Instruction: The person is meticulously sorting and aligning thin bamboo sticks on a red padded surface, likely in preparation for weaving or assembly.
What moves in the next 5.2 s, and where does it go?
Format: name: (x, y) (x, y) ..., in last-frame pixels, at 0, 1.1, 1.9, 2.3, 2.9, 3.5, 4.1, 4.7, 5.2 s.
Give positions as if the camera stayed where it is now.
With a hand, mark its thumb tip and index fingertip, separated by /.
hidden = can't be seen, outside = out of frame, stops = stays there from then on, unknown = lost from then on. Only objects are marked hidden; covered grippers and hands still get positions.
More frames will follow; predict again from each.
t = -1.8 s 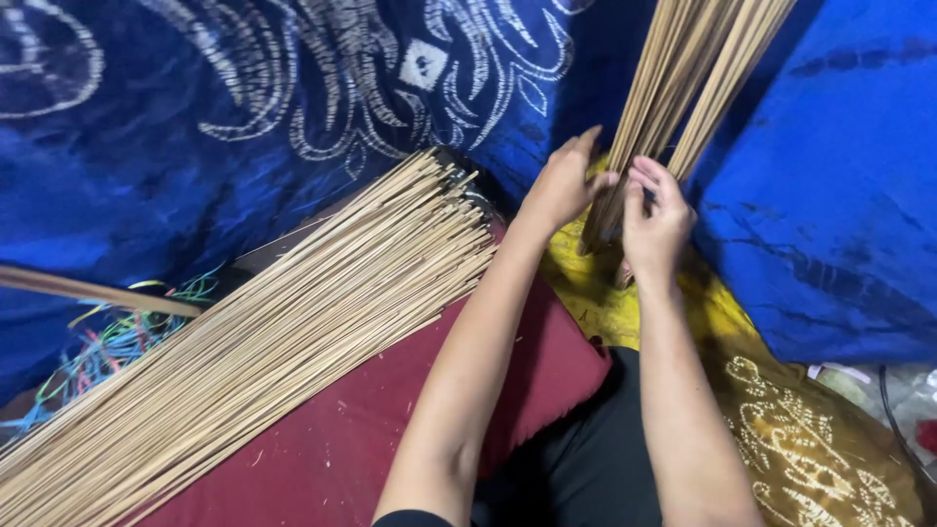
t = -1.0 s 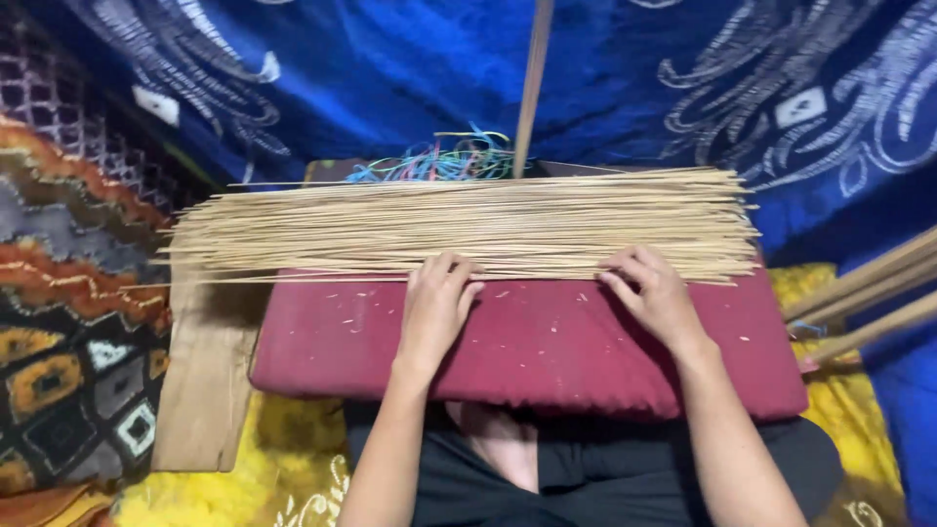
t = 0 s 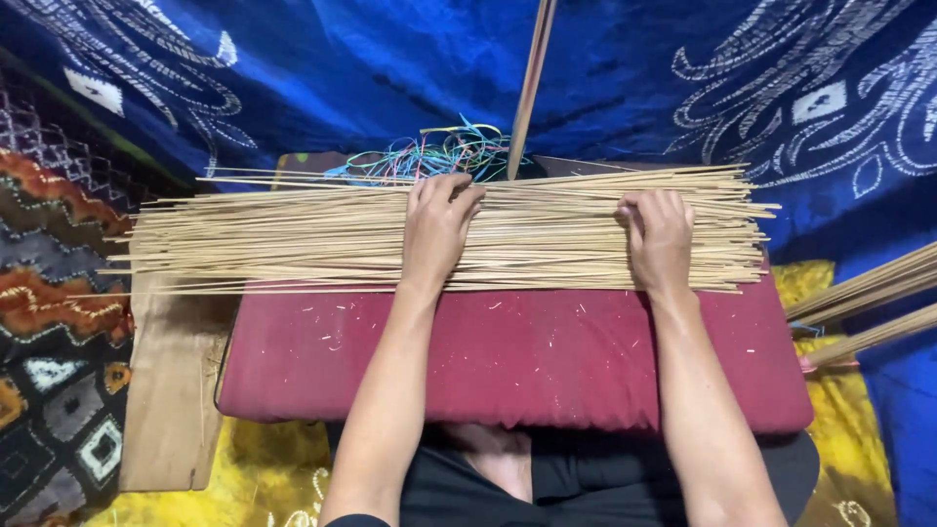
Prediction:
thin bamboo stick: hidden (276, 297) (281, 343) (266, 293) (300, 317) (307, 333) (314, 300) (317, 323) (315, 305)
left hand: (480, 206)/(484, 194) (426, 270)/(437, 265) (441, 264)/(446, 262) (453, 273)/(460, 275) (453, 275)/(459, 275) (436, 268)/(447, 264) (450, 275)/(461, 276) (451, 273)/(456, 275) (442, 268)/(449, 264)
right hand: (618, 209)/(617, 207) (533, 249)/(527, 243) (517, 259)/(515, 260) (520, 255)/(510, 260) (513, 260)/(504, 257) (525, 251)/(510, 252) (517, 256)/(503, 263) (495, 258)/(485, 265) (505, 256)/(491, 257)

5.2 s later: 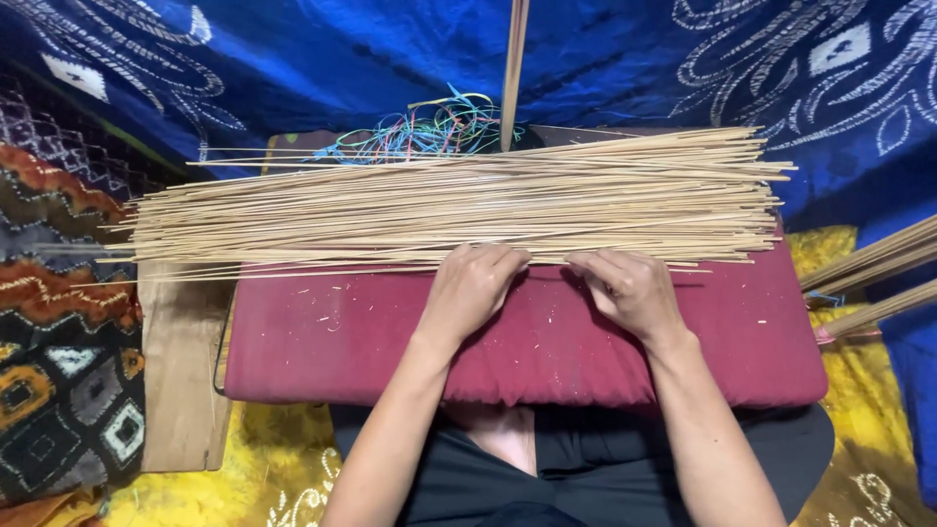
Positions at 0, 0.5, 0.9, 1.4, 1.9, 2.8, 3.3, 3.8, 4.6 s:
thin bamboo stick: (373, 262) (395, 263) (406, 233) (423, 249) (453, 239) (505, 244) (520, 249) (534, 235) (544, 251)
left hand: (519, 264)/(527, 262) (527, 240)/(532, 238) (513, 237)/(531, 243) (523, 246)/(531, 250) (515, 230)/(524, 229) (502, 240)/(526, 245) (514, 249)/(526, 252) (522, 240)/(529, 239) (526, 246)/(529, 258)
right hand: (587, 269)/(573, 266) (595, 239)/(586, 235) (604, 241)/(596, 243) (600, 242)/(587, 245) (607, 240)/(598, 236) (599, 241)/(582, 243) (597, 243)/(579, 243) (600, 245)/(580, 241) (593, 246)/(573, 248)

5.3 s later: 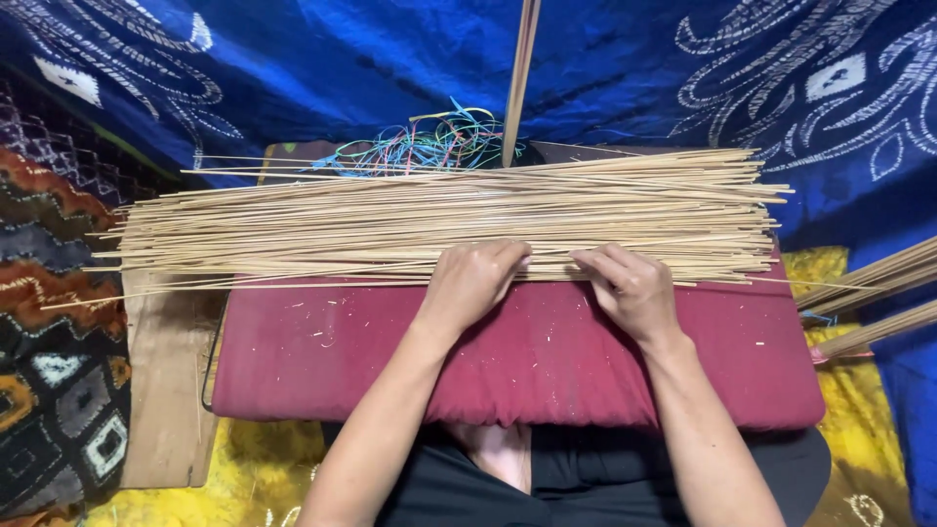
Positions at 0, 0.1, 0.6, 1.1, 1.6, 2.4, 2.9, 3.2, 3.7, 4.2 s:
thin bamboo stick: (556, 255) (563, 255) (581, 262) (588, 256) (598, 256) (604, 263) (614, 258) (625, 256) (629, 252) (635, 260)
left hand: (518, 261)/(525, 256) (512, 257)/(518, 255) (517, 259)/(521, 263) (507, 256)/(513, 261) (506, 254)/(517, 255) (517, 262)/(526, 266) (512, 260)/(522, 257) (496, 258)/(518, 262) stops

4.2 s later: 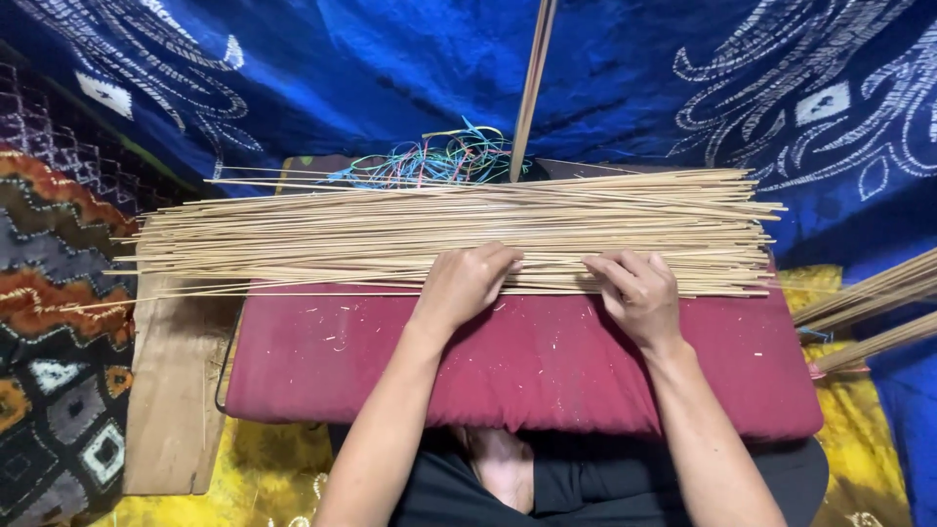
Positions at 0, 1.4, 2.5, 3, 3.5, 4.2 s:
thin bamboo stick: (635, 266) (621, 287) (602, 247) (606, 257) (614, 249) (626, 248)
left hand: (507, 264)/(516, 264) (466, 268)/(485, 265) (458, 285)/(472, 281) (442, 271)/(453, 264) (441, 269)/(452, 262) (451, 281)/(465, 277)
right hand: (604, 268)/(584, 263) (554, 270)/(534, 267) (514, 266)/(504, 274) (529, 260)/(517, 263) (535, 253)/(517, 252) (525, 262)/(504, 268)

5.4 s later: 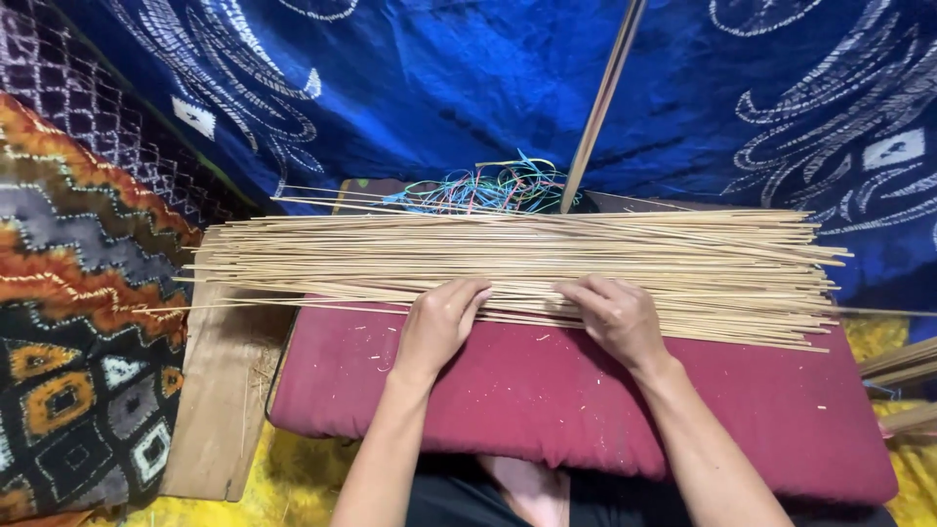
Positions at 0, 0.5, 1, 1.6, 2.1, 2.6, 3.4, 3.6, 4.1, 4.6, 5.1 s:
thin bamboo stick: (691, 300) (694, 280) (691, 293) (689, 300) (684, 282) (681, 283) (668, 287) (664, 293) (660, 277) (651, 276) (634, 298)
left hand: (482, 294)/(492, 286) (457, 303)/(482, 292) (449, 291)/(465, 289) (468, 289)/(476, 291) (463, 297)/(483, 299) (476, 304)/(492, 306) (493, 293)/(498, 283) (484, 293)/(497, 289) (487, 297)/(503, 298) stops
right hand: (579, 292)/(560, 291) (590, 292)/(567, 290) (577, 296)/(554, 293) (520, 282)/(513, 287) (524, 288)/(513, 294) (531, 296)/(522, 302) (545, 287)/(534, 290) (536, 287)/(527, 290) (536, 289)/(531, 297) (540, 289)/(532, 297) (533, 288)/(521, 294)

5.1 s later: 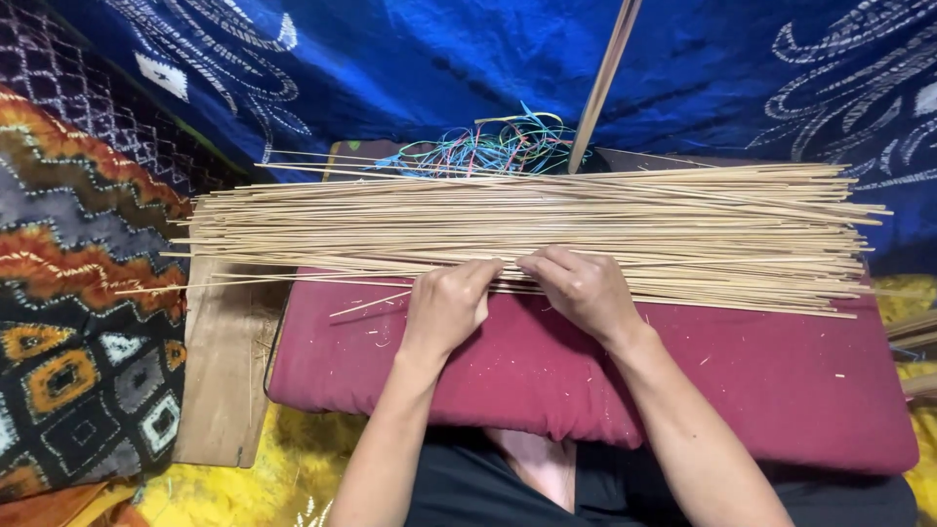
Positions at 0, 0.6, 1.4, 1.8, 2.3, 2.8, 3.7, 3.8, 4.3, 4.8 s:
thin bamboo stick: (644, 272) (630, 269) (603, 258) (589, 261) (574, 259) (553, 269) (538, 273) (533, 270) (518, 268) (500, 267)
left hand: (482, 276)/(503, 272) (491, 265)/(502, 262) (490, 273)/(504, 273) (494, 277)/(507, 277) (481, 261)/(490, 258) (496, 273)/(506, 271) (499, 278)/(508, 279) (496, 274)/(503, 275) (507, 273)/(510, 267) (500, 272)/(504, 269)
right hand: (535, 263)/(524, 269) (542, 262)/(533, 265) (548, 267)/(537, 273) (546, 266)/(536, 275) (558, 258)/(548, 261) (547, 269)/(538, 271) (532, 269)/(525, 276) (540, 267)/(533, 269) (544, 264)/(536, 269) (558, 265)/(550, 269)

